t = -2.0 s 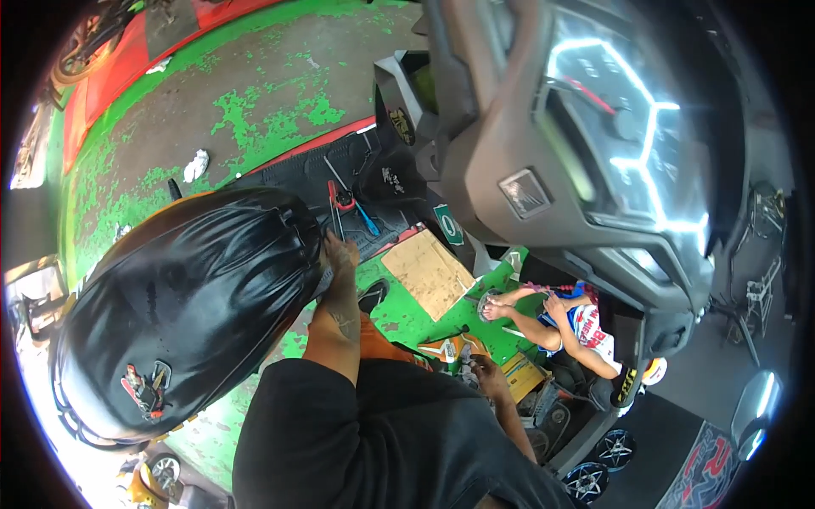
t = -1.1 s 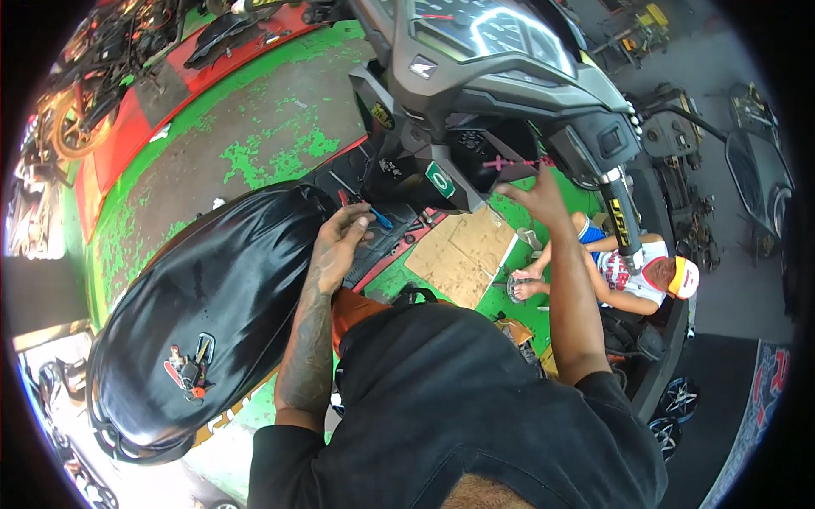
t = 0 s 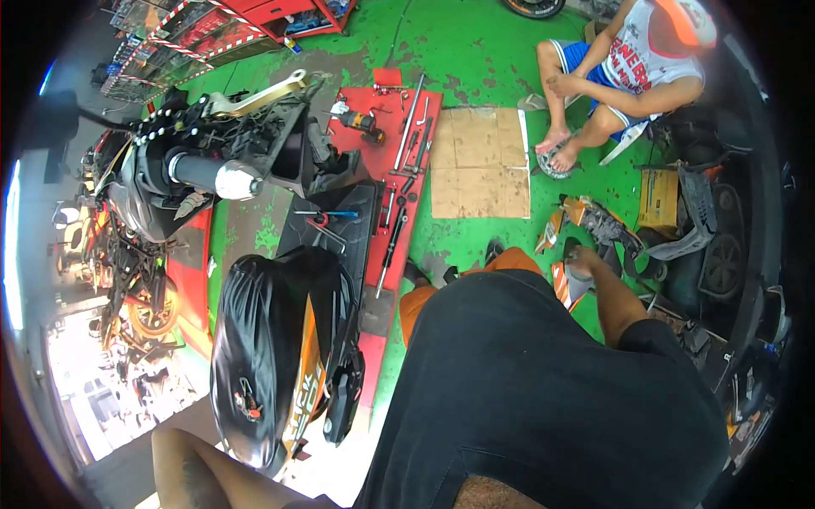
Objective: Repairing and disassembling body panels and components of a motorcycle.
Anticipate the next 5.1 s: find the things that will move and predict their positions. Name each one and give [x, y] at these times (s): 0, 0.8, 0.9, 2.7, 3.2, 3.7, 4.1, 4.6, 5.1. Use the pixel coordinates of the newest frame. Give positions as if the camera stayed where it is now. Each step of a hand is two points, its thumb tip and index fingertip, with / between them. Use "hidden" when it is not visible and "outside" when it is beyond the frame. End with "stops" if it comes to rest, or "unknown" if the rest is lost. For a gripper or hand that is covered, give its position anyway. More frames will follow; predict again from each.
blue-handled screwdriver: [329, 213] [329, 213] [329, 213] [329, 213] [329, 213] [329, 213] [342, 214] [421, 217] [370, 117]
left hand: outside outside/[169, 503] outside/[153, 480] unknown
right hand: [565, 263]/[571, 253] [548, 211]/[550, 205] [549, 202]/[552, 196] [357, 180]/[335, 169] [354, 177]/[334, 173] [347, 173]/[337, 172] [344, 172]/[337, 175] [346, 173]/[339, 176] [375, 129]/[359, 133]

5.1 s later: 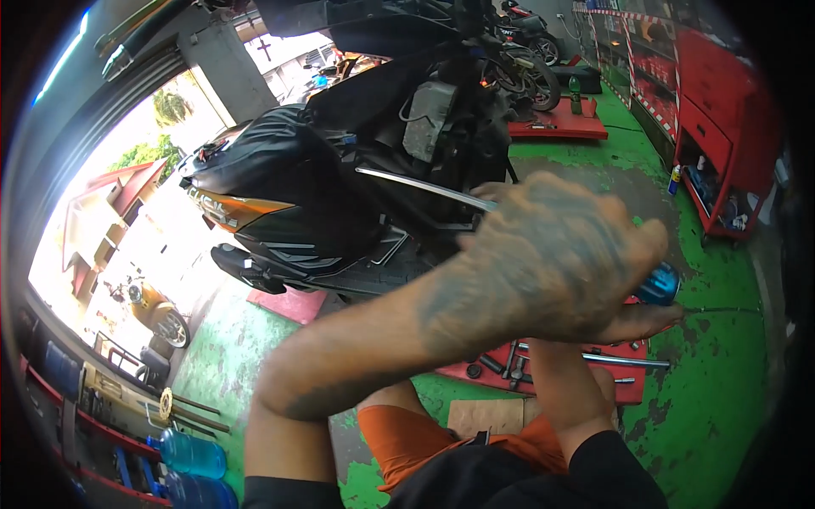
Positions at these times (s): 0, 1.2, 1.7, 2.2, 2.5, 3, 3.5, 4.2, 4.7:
blue-handled screwdriver: [499, 209] [475, 191] [472, 192] [470, 178] [469, 183] [469, 182] [472, 177] [493, 176] [473, 178]
left hand: [637, 295]/[617, 233] [397, 170]/[423, 167] [398, 173]/[423, 169] [392, 165]/[414, 165] [394, 171]/[414, 165] [401, 167]/[417, 158] [407, 164]/[436, 164] [411, 163]/[441, 158] [417, 165]/[442, 150]
right hand: [495, 245]/[486, 217] [582, 218]/[569, 202] [579, 221]/[566, 209] [556, 183]/[548, 207] [551, 213]/[537, 177] [554, 211]/[547, 193] [564, 210]/[554, 180] [582, 216]/[575, 181] [557, 214]/[549, 191]

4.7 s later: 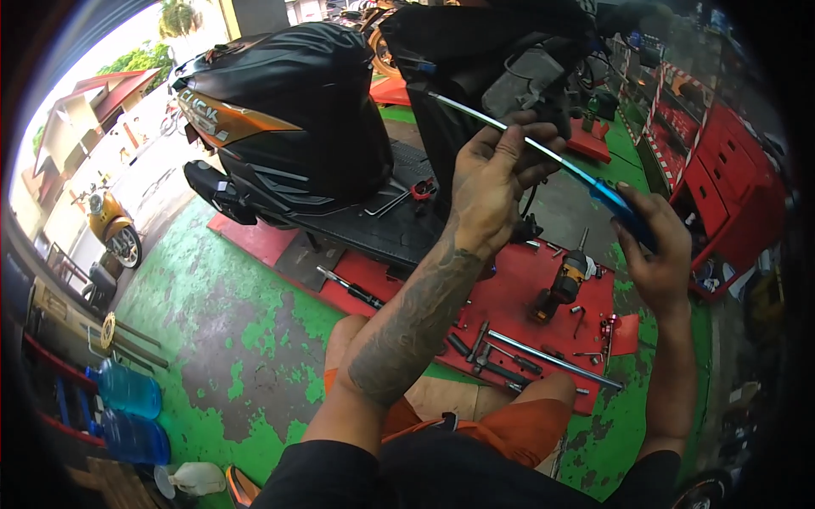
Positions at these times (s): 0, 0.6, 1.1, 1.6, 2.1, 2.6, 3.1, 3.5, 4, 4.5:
blue-handled screwdriver: [560, 162] [556, 164] [551, 169] [552, 168] [557, 170] [552, 174] [543, 177] [508, 227] [368, 211] [376, 204]
left hand: [515, 126]/[531, 123] [511, 126]/[520, 136] [505, 134]/[519, 129] [526, 138]/[540, 136] [523, 147]/[527, 133] [528, 151]/[533, 143] [522, 148]/[524, 139] [497, 184]/[500, 169] [379, 182]/[384, 174] [430, 164]/[436, 153]
right hand: [628, 226]/[616, 202] [624, 211]/[603, 213] [620, 213]/[597, 212] [616, 219]/[593, 220] [647, 200]/[607, 206] [612, 218]/[613, 201] [576, 207]/[588, 173] [436, 99]/[449, 95] [444, 103]/[448, 96] [499, 209]/[505, 197]

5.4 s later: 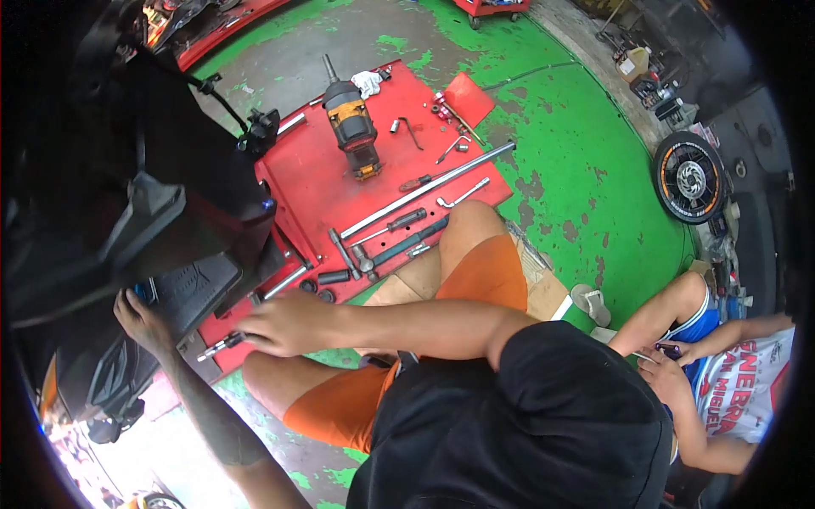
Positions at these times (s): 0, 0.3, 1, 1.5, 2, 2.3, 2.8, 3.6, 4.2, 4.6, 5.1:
black pry tool: hidden hidden [151, 348] [143, 412] [112, 375] [156, 307] [240, 258] [272, 250] [270, 243] [275, 240] [264, 259]
black plastic fairing panel: [159, 159] [159, 159] [159, 159] [159, 159] [151, 175] [185, 131] [222, 118] [236, 126] [255, 121] [283, 113] [246, 110]
left hand: [132, 287]/[126, 281] [132, 313]/[124, 308] [157, 346]/[148, 330] [136, 414]/[124, 386] [117, 377]/[95, 351] [166, 317]/[156, 303] [249, 262]/[244, 254] [268, 253]/[283, 252] [267, 244]/[285, 243] [272, 247]/[289, 250] [261, 257]/[280, 261]
right hand: [258, 331]/[249, 317] [385, 160]/[388, 149] [370, 185]/[372, 179] [134, 362]/[103, 329] [43, 332]/[25, 288] unknown

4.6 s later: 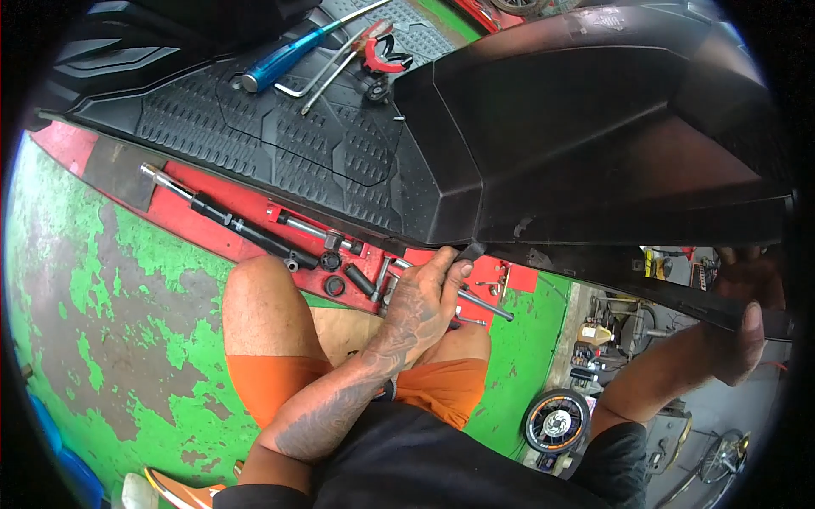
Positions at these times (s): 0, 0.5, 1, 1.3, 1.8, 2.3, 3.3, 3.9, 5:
black pry tool: [465, 260] [446, 260] [437, 265] [488, 158] [522, 161] [478, 189] [478, 172] [482, 173] [322, 196]
black plastic fairing panel: [611, 277] [624, 254] [597, 237] [573, 232] [584, 230] [622, 245] [611, 265] [609, 271] [615, 261]
left hand: [465, 265]/[457, 275] [448, 256]/[454, 279] [433, 261]/[439, 279] [519, 209]/[510, 173] [538, 206]/[545, 153] [492, 223]/[486, 196] [493, 214]/[480, 178] [498, 219]/[476, 164] [369, 211]/[370, 206]

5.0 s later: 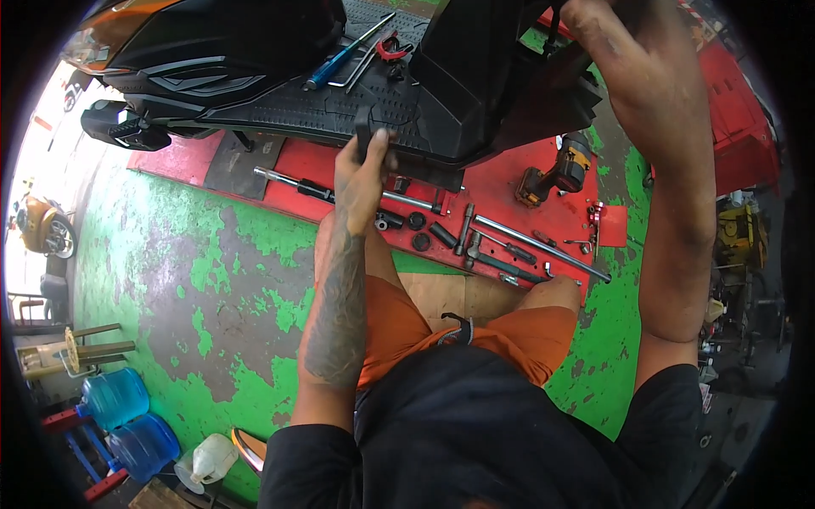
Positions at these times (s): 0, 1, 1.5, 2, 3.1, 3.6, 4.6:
black pry tool: [363, 135] [410, 192] [419, 184] [412, 189] hidden hidden hidden
black plastic fairing panel: [554, 92] [541, 99] [547, 96] [513, 113] [506, 74] stops
left hand: [393, 136]/[401, 140] [404, 182]/[424, 187] [410, 182]/[432, 186] [399, 184]/[423, 194] [369, 111]/[354, 102] [324, 137]/[311, 117] [330, 152]/[316, 128]
right hand: outside outside [576, 4]/outside outside [472, 153]/[473, 143] [474, 158]/[484, 145] [472, 158]/[474, 146]

